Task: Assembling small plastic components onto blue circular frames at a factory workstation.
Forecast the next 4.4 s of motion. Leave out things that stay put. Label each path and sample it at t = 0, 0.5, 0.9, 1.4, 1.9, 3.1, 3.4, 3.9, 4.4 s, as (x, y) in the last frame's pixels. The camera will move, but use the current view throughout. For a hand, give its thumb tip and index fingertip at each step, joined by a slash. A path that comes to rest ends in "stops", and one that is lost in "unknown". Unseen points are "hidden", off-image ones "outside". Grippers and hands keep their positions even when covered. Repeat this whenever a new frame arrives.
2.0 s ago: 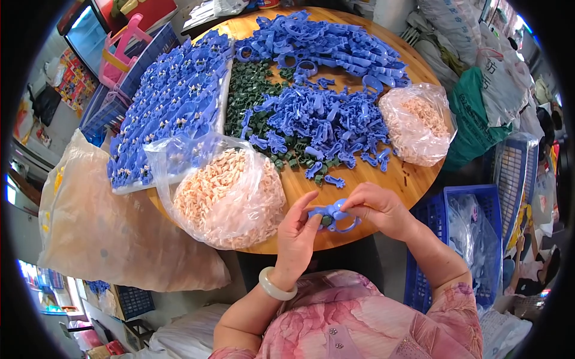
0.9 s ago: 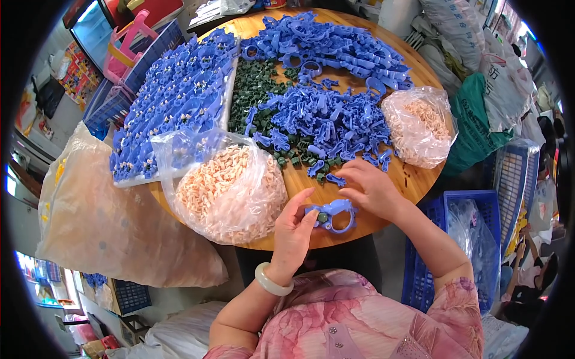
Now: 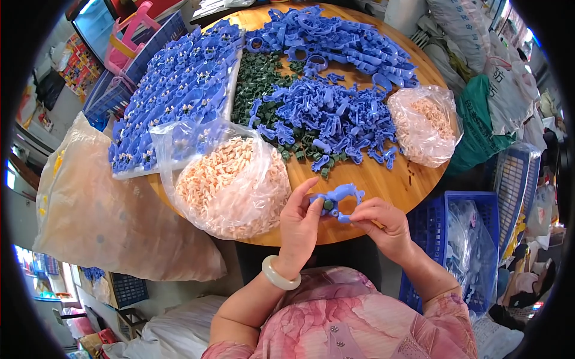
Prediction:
blue circular plastic frame: (338, 200) (338, 195) (340, 196) (342, 195) (343, 195) (345, 210) (341, 209) (345, 192) (339, 178)
small blue plastic arm: (346, 218) (348, 214) (346, 214) (348, 215) (345, 214) (347, 232) (343, 230) (345, 217) hidden
left hand: (319, 199)/(317, 179) (321, 198)/(317, 176) (326, 199)/(321, 177) (328, 199)/(322, 175) (330, 199)/(324, 176) (329, 213)/(324, 190) (324, 213)/(319, 190) (321, 201)/(322, 174) (322, 197)/(325, 169)
right hand: (356, 225)/(353, 220) (353, 222)/(352, 214) (353, 219)/(352, 212) (349, 221)/(352, 210) (351, 218)/(353, 210) (349, 233)/(356, 228) (345, 231)/(351, 225) (359, 203)/(362, 172) (360, 178)/(357, 168)

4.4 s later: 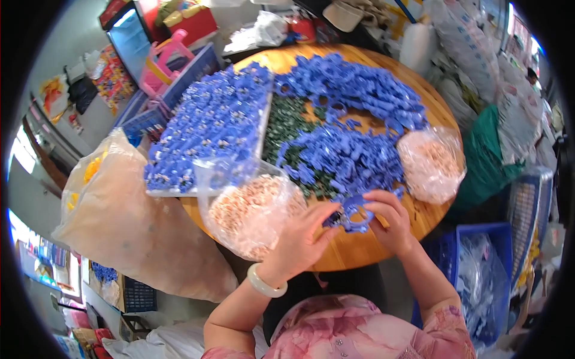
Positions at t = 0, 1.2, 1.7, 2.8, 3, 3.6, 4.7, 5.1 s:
blue circular plastic frame: (351, 215) (246, 92) (246, 95) hidden hidden hidden hidden hidden
blue circular plastic frame: hidden hidden hidden (325, 106) (323, 123) (340, 228) (323, 227) (328, 227)
left hand: (336, 229)/(339, 206) (256, 103)/(248, 90) (256, 103)/(246, 96) (325, 104)/(323, 108) (318, 114)/(321, 120) (325, 226)/(341, 227) (309, 229)/(324, 230) (315, 229)/(330, 227)
right hand: (369, 216)/(366, 207) (352, 220)/(346, 215) (348, 221)/(342, 216) (338, 219)/(335, 212) (338, 218)/(335, 210) (355, 204)/(348, 199) (363, 218)/(363, 214) (359, 224)/(359, 221)

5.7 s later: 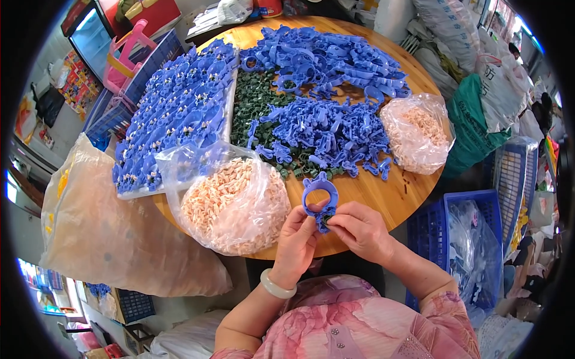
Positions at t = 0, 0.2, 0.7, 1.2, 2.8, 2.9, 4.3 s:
blue circular plastic frame: (321, 202) (321, 202) (324, 204) (327, 215) (321, 212) (321, 213) (323, 219)
dark green plastic cap: (327, 218) (326, 219) (326, 224) (329, 232) (324, 227) (324, 228) (325, 237)
small peach plastic peg: hidden hidden hidden (330, 188) (327, 218) (327, 218) (320, 232)
left hand: (308, 217)/(315, 207) (310, 218)/(316, 208) (312, 217)/(318, 209) (314, 221)/(324, 214) (307, 215)/(320, 209) (308, 216)/(321, 210) (311, 227)/(321, 215)
right hand: (334, 227)/(332, 221) (333, 228)/(332, 222) (334, 233)/(331, 225) (332, 190)/(328, 187) (333, 216)/(323, 212) (335, 220)/(325, 215) (341, 237)/(329, 229)

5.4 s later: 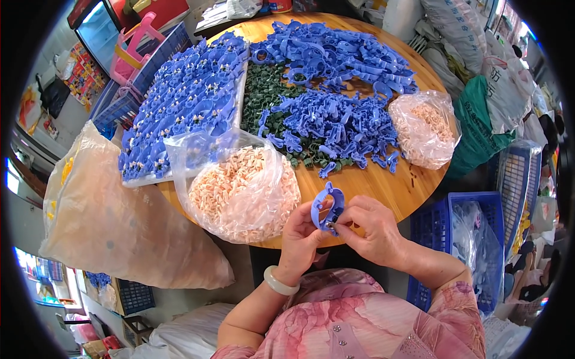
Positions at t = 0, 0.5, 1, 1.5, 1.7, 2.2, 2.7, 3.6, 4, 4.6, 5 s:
blue circular plastic frame: (328, 210) (329, 205) (336, 207) (337, 203) (332, 205) (336, 203) (339, 203) (340, 206) stops
dark green plastic cap: hidden hidden (337, 223) (338, 220) (335, 221) (341, 219) (342, 219) (350, 218) (350, 218) (351, 218) hidden
small peach plastic peg: (330, 225) (329, 223) (329, 218) (331, 215) (327, 217) (333, 215) (335, 216) (343, 221) stops
small peach plastic peg: hidden hidden hidden hidden (420, 115) (364, 198) (353, 202) (354, 211) stops
left hand: (331, 231)/(321, 201) (329, 224)/(324, 199) (326, 214)/(335, 199) (325, 211)/(336, 198) (321, 214)/(331, 200) (326, 211)/(337, 196) (329, 211)/(336, 198) (340, 224)/(337, 198) (342, 226)/(337, 198) stops
right hand: (339, 229)/(345, 227) (338, 225)/(342, 223) (430, 123)/(430, 122) (429, 117)/(426, 113) (425, 119)/(420, 117) (373, 198)/(367, 194) (365, 208)/(358, 205) (364, 213)/(360, 209) (361, 213)/(357, 209) (359, 210)/(357, 204) (359, 215)/(356, 210)

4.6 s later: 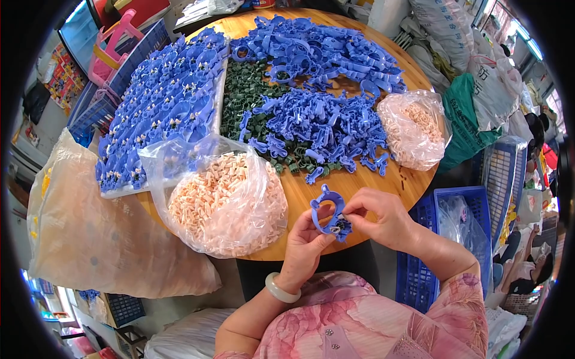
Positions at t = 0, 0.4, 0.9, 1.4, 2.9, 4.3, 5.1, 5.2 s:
dark green plastic cap: (341, 225) hidden hidden hidden hidden hidden (334, 236) (337, 239)
small peach plastic peg: (342, 216) (341, 219) hidden hidden hidden hidden (342, 228) (346, 231)
left hand: (333, 235)/(326, 206) (333, 237)/(325, 207) (334, 237)/(325, 208) (337, 239)/(325, 209) (335, 238)/(323, 208) (335, 238)/(321, 208) (320, 224)/(331, 205) (319, 224)/(334, 207)
right hand: (350, 218)/(348, 211) (350, 223)/(347, 218) (347, 226)/(343, 217) (348, 224)/(350, 219) (345, 221)/(349, 221) (345, 223)/(348, 220) (346, 203)/(343, 182) (341, 203)/(337, 187)

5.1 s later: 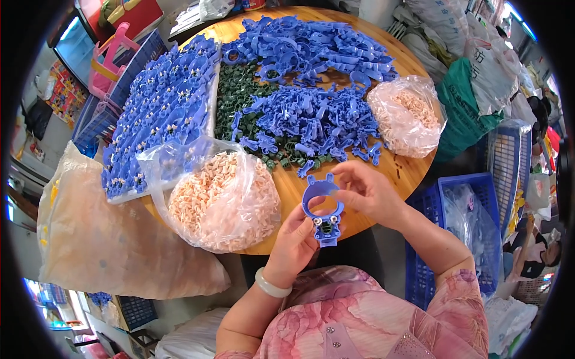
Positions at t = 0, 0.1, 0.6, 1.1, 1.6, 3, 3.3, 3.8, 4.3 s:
blue circular plastic frame: (323, 209) (328, 210) (338, 199) (328, 207) (329, 208) (321, 201) stops
dark green plastic cap: (326, 228) (328, 230) (323, 221) (319, 213) (319, 213) (306, 205) (306, 205) (307, 205) (312, 205)
small blue plastic arm: hidden hidden hidden hidden hidden (360, 192) (358, 190) (355, 191) (335, 204)
left hand: (310, 216)/(322, 197) (309, 216)/(325, 198) (336, 242)/(348, 219) (308, 206)/(311, 187) (308, 206)/(311, 187) (293, 199)/(296, 183) (293, 198)/(296, 182) (294, 198)/(296, 183) (301, 199)/(300, 181)
right hand: (336, 194)/(333, 173) (330, 194)/(326, 179) (341, 186)/(342, 185) (346, 200)/(345, 206) (342, 197)/(350, 211) (356, 200)/(358, 185) (364, 197)/(359, 186) (364, 195)/(359, 186) (346, 204)/(342, 198)

